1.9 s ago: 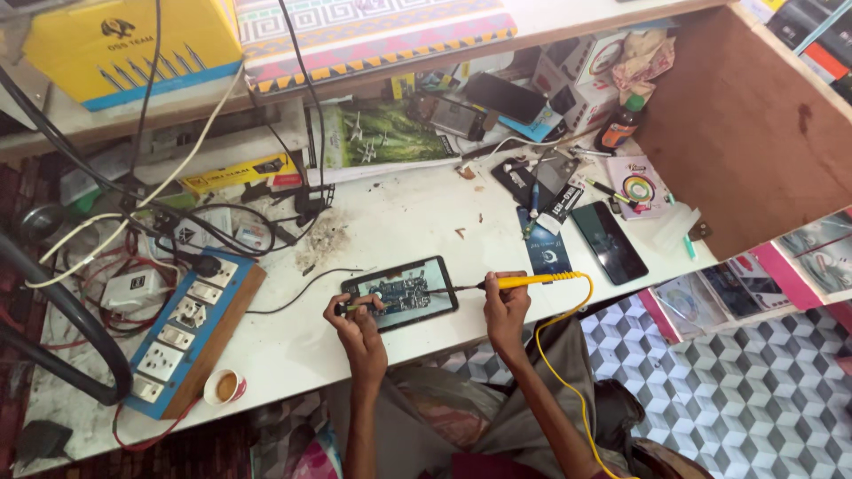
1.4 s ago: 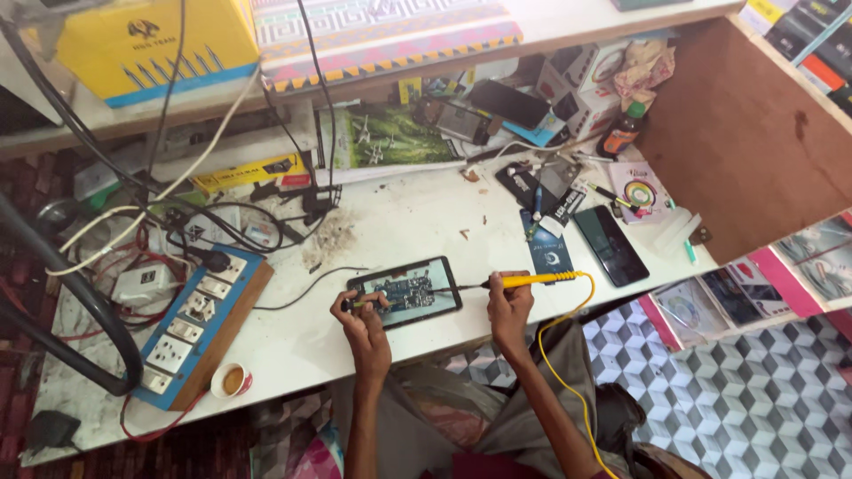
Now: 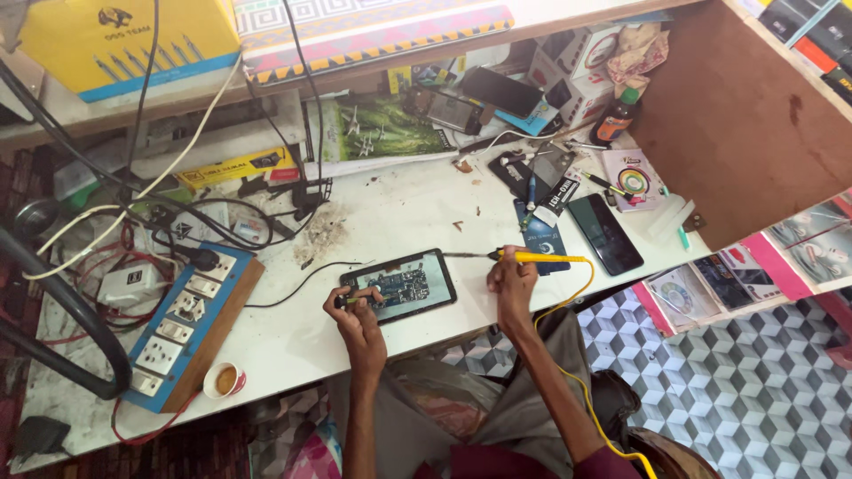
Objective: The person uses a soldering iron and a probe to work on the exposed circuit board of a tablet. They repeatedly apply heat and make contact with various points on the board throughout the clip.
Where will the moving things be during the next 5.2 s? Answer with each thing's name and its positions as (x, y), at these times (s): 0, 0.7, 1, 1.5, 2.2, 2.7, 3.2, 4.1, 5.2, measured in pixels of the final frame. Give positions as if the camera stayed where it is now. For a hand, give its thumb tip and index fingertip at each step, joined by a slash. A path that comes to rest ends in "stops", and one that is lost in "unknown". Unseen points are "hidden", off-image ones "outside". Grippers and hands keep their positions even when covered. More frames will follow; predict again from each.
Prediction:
yellow soldering iron: (523, 257) (511, 263) (509, 260) (513, 260) (507, 263) (505, 264) (504, 268) (511, 266) (517, 270)
right hand: (510, 249)/(504, 256) (497, 254)/(495, 260) (494, 251)/(493, 256) (500, 252)/(497, 260) (489, 257)/(488, 263) (488, 260)/(487, 266) (486, 261)/(486, 268) (498, 258)/(495, 264) (507, 260)/(505, 265)

